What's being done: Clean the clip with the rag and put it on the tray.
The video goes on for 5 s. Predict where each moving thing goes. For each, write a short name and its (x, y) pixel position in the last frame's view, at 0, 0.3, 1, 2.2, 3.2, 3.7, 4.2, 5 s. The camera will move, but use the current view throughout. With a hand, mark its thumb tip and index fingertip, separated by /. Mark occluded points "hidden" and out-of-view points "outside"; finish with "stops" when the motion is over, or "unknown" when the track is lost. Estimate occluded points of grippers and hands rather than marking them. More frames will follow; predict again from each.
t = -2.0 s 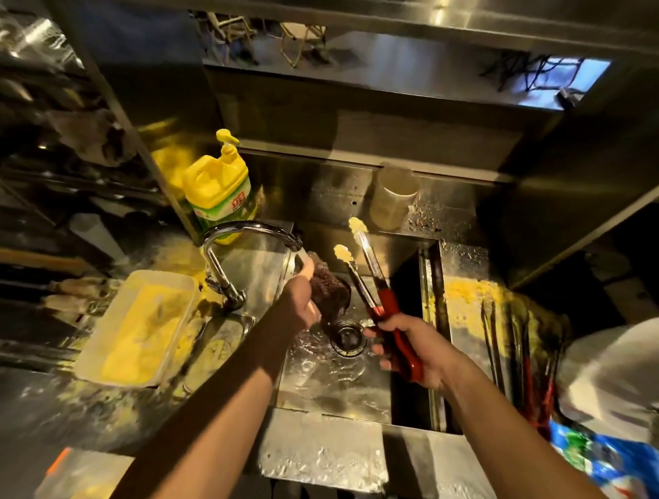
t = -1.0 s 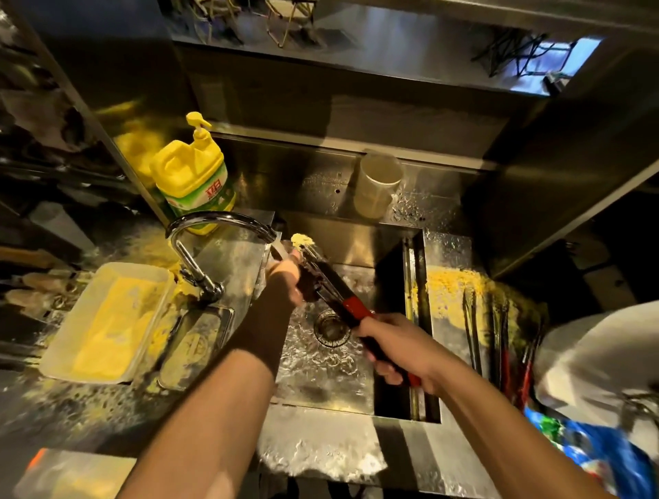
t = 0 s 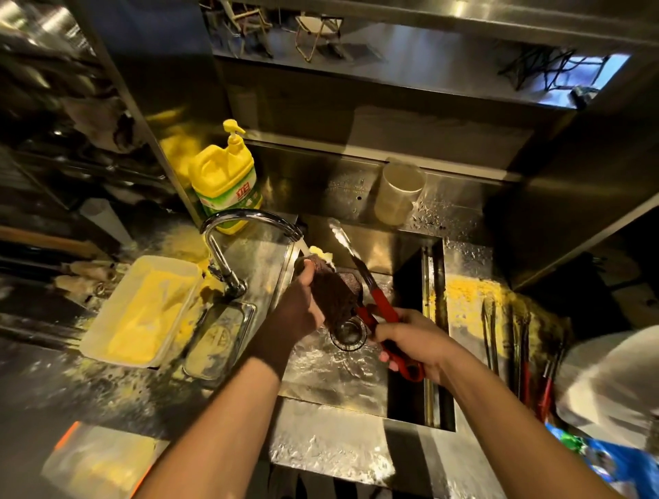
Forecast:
dark brown rag: (333, 294) (324, 280) (312, 277) (596, 430) outside outside outside (483, 416)
steel tongs with red handle: (373, 306) (364, 318) (377, 322) outside hidden hidden hidden hidden
all-steel tongs with perforated tips: (501, 342) (501, 342) (501, 342) hidden hidden hidden hidden (530, 375)
left hand: (311, 260)/(341, 270) (325, 266)/(330, 264) (307, 253)/(303, 261) (629, 396)/(631, 403) outside outside outside (492, 387)/(492, 392)
right hand: (371, 341)/(367, 325) (366, 355)/(361, 344) (390, 365)/(388, 360) outside unknown

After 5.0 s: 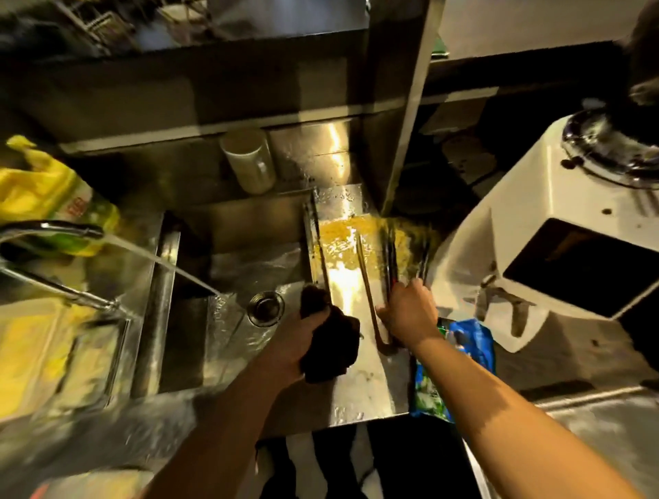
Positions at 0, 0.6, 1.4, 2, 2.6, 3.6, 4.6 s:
dark brown rag: (329, 340) (305, 335) (165, 284) (202, 261) (181, 283) (194, 270) (223, 302)
all-steel tongs with perforated tips: (378, 288) (357, 262) (126, 300) (145, 277) (185, 291) (152, 281) (255, 261)
left hand: (330, 311)/(337, 315) (303, 308)/(308, 308) (165, 274)/(175, 268) (180, 251)/(194, 249) (155, 257)/(182, 258) (192, 261)/(196, 258) (225, 278)/(221, 276)
right hand: (381, 305)/(394, 295) (353, 289)/(369, 285) (156, 341)/(153, 335) (161, 316)/(162, 312) (172, 306)/(203, 297) (177, 315)/(175, 316) (269, 301)/(284, 260)

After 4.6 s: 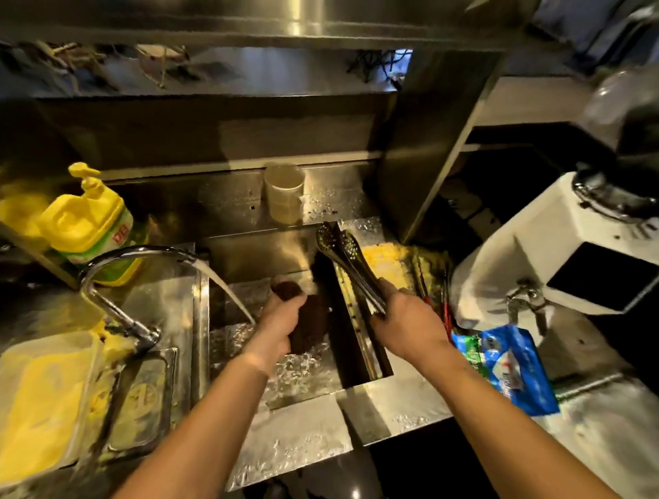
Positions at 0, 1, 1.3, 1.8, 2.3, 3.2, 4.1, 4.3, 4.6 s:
dark brown rag: (307, 319) outside outside outside outside (444, 355) (313, 314) (269, 301) (245, 297)
all-steel tongs with perforated tips: (362, 278) outside outside outside outside hidden hidden hidden hidden
short tongs with bright red handle: hidden hidden hidden hidden hidden (464, 310) (377, 265) (311, 273) (254, 288)
left hand: (306, 297)/(304, 295) outside outside outside outside (442, 329)/(445, 327) (299, 286)/(314, 296) (244, 275)/(270, 273) (241, 277)/(253, 277)
right hand: (373, 314)/(377, 278) outside outside outside outside (461, 317)/(461, 323) (377, 283)/(385, 287) (313, 301)/(314, 289) (264, 327)/(261, 326)

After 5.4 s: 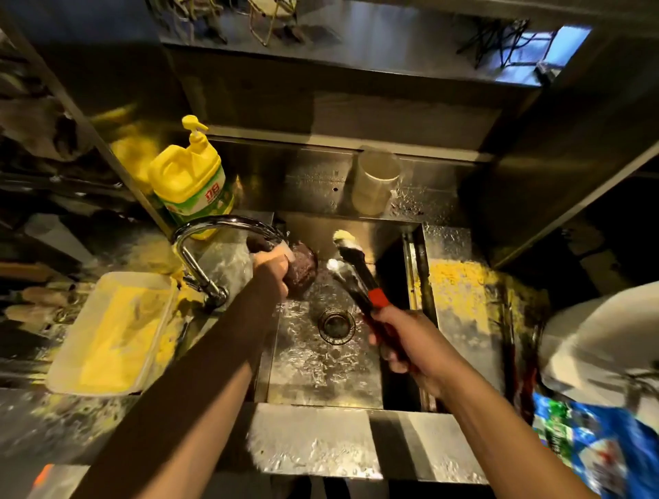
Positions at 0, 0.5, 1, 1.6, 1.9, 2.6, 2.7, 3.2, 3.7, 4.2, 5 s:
dark brown rag: (297, 268) (316, 296) (310, 292) (342, 281) (300, 285) (319, 313) (328, 317) (518, 399) outside hidden outside
short tongs with bright red handle: (368, 291) (351, 303) (337, 308) (335, 288) (361, 307) (372, 308) (382, 314) (632, 445) outside hidden hidden
left hand: (289, 241)/(293, 249) (300, 265)/(321, 274) (319, 272)/(329, 271) (325, 271)/(335, 268) (297, 266)/(290, 268) (320, 288)/(317, 289) (331, 289)/(326, 286) (538, 370)/(537, 368) outside unknown
right hand: (370, 320)/(363, 325) (338, 325)/(347, 297) (338, 343)/(340, 342) (336, 322)/(334, 325) (356, 345)/(362, 332) (368, 321)/(370, 317) (378, 324)/(378, 322) (588, 443)/(590, 451) outside unknown

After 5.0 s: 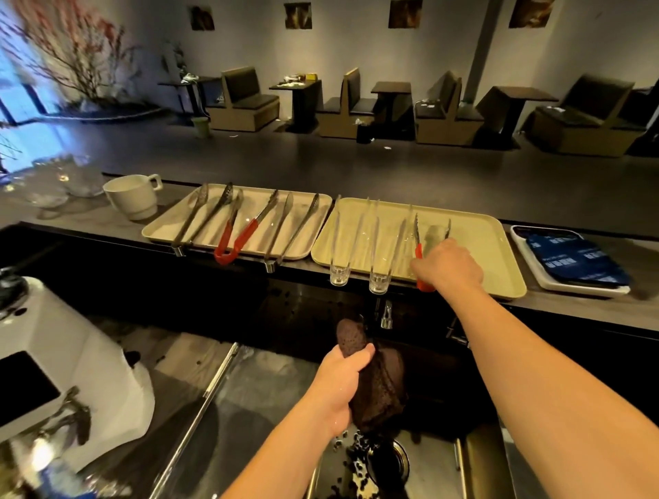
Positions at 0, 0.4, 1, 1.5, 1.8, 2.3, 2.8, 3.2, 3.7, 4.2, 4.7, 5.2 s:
dark brown rag: (375, 383) (346, 392) outside outside outside outside outside outside outside outside outside outside
long steel tongs with red handle: outside outside outside outside (47, 482) outside outside outside outside outside outside outside
left hand: (372, 351)/(377, 351) (340, 360)/(347, 357) outside/(90, 490) outside outside outside unknown
right hand: (417, 264)/(445, 256) (401, 254)/(413, 260) (101, 455)/(113, 463) outside outside outside outside outside outside outside outside outside

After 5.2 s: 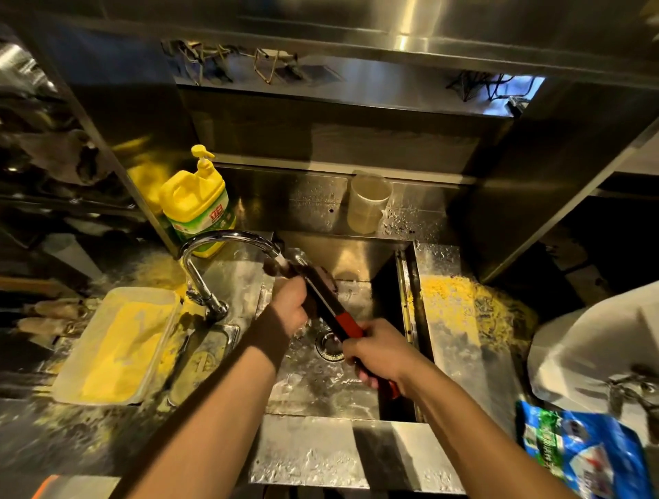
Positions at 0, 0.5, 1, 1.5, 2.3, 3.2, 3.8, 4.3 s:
dark brown rag: (314, 288) (308, 291) (303, 310) (342, 331) outside hidden hidden outside
long steel tongs with red handle: (340, 317) (341, 320) (379, 315) (391, 315) outside hidden hidden hidden
left hand: (319, 280)/(325, 277) (303, 278)/(316, 277) (292, 289)/(295, 291) (347, 300)/(344, 301) outside unknown
right hand: (340, 351)/(336, 343) (350, 360)/(347, 355) (379, 343)/(371, 338) (396, 355)/(404, 312) outside unknown

